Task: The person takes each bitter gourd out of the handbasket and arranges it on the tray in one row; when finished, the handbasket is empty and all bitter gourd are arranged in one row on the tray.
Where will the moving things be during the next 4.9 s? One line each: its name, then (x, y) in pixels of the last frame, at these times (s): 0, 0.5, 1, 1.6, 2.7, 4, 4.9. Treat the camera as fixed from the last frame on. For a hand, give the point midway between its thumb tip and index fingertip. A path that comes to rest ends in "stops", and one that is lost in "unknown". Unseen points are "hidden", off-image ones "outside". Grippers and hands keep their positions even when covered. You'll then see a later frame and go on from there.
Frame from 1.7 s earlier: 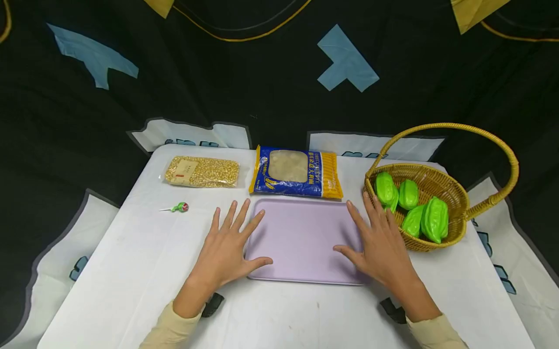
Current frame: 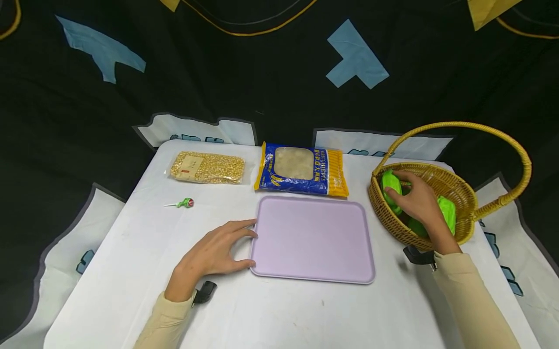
green bitter gourd: (391, 186) (390, 188) (392, 195) (396, 192) (331, 205) (281, 217) (267, 216)
right hand: (381, 180) (381, 183) (384, 188) (391, 185) (325, 201) (276, 211) (261, 211)

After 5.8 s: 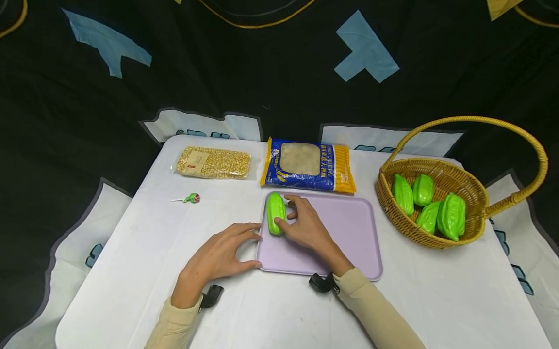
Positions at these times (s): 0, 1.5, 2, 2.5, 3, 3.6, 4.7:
green bitter gourd: (451, 216) (451, 216) (451, 216) (451, 207) (452, 208) (450, 208) (437, 200)
right hand: (274, 207) (377, 190) (418, 196) (437, 199) (441, 202) (444, 202) (433, 193)

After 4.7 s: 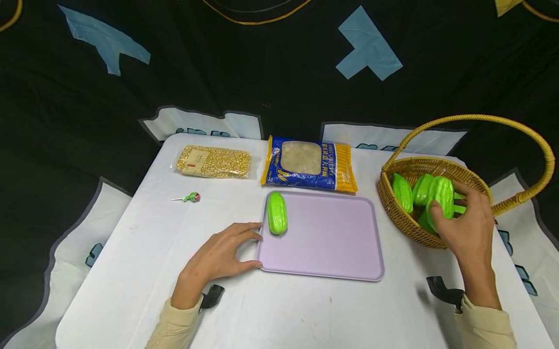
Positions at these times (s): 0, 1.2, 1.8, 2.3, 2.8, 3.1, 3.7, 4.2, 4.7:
green bitter gourd: (440, 201) (360, 209) (339, 214) (321, 213) (305, 214) (298, 216) (294, 215) (297, 215) (302, 214)
right hand: (436, 193) (355, 201) (331, 204) (312, 204) (297, 205) (290, 205) (285, 204) (289, 204) (302, 203)

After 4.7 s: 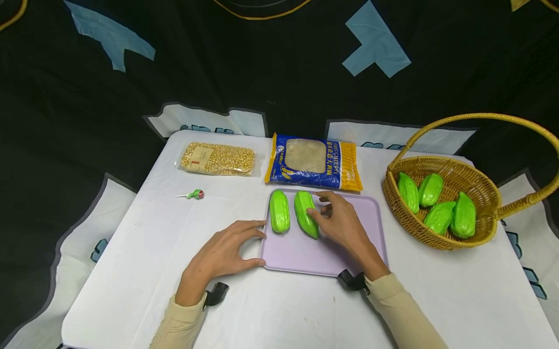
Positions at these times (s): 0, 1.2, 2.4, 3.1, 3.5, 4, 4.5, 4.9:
green bitter gourd: (408, 192) (408, 192) (408, 188) (407, 188) (411, 187) (419, 189) (417, 188) (397, 192)
right hand: (306, 202) (378, 188) (401, 186) (400, 188) (403, 186) (413, 184) (412, 186) (391, 191)

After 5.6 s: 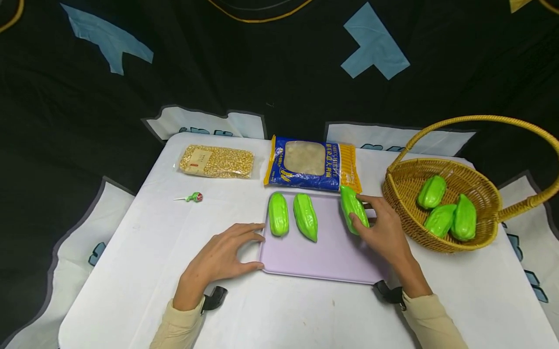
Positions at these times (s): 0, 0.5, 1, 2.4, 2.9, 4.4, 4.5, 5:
green bitter gourd: (354, 209) (337, 217) (325, 219) stops
right hand: (348, 206) (330, 212) (318, 214) (317, 213) (338, 206) (418, 181) (420, 182) (424, 184)

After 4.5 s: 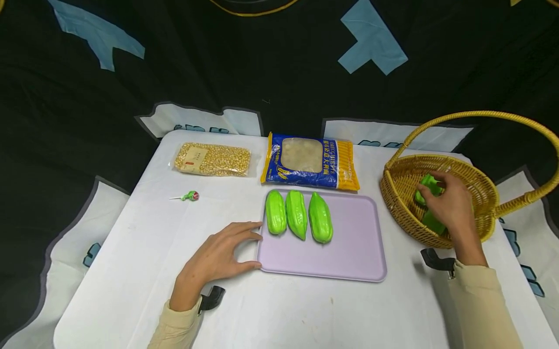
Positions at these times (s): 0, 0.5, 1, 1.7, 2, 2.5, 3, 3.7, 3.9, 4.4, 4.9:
green bitter gourd: (426, 188) (428, 188) (427, 187) (427, 185) (430, 181) (428, 183) (413, 185) (383, 197) (372, 203) (352, 216) (342, 220)
right hand: (418, 179) (422, 180) (422, 181) (421, 180) (424, 178) (421, 181) (405, 188) (375, 202) (364, 207) (343, 217) (332, 222)

